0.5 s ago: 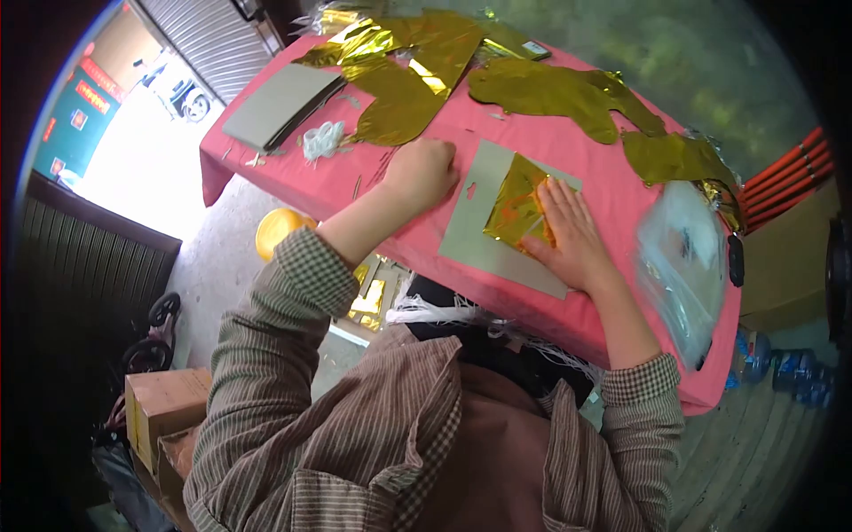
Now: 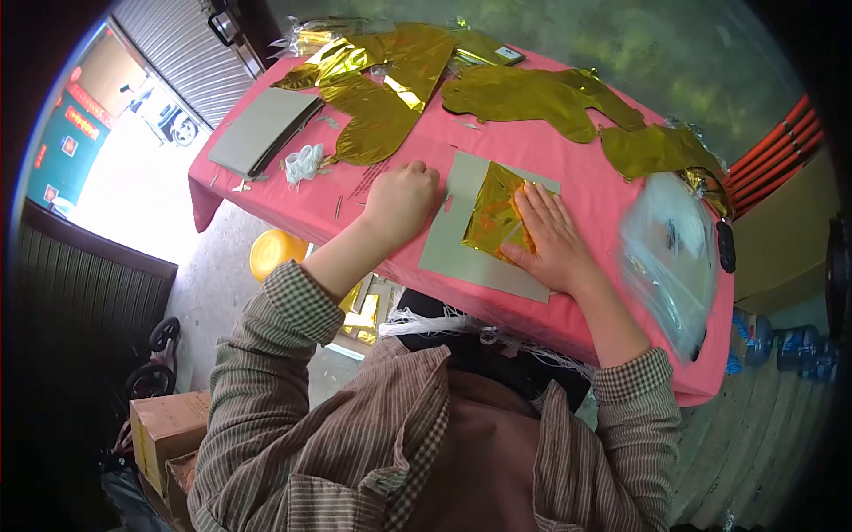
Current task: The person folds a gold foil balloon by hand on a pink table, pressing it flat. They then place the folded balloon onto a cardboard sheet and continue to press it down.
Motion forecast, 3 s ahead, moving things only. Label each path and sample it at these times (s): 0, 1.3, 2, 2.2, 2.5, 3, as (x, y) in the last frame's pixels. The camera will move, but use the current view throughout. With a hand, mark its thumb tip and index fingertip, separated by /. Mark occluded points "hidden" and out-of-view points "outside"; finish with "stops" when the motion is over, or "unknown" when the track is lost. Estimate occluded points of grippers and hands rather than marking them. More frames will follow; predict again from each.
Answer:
left hand: (433, 195)/(423, 189) (444, 223)/(433, 218) (468, 204)/(453, 199) (475, 195)/(461, 190) (479, 204)/(469, 196) (479, 208)/(487, 180)

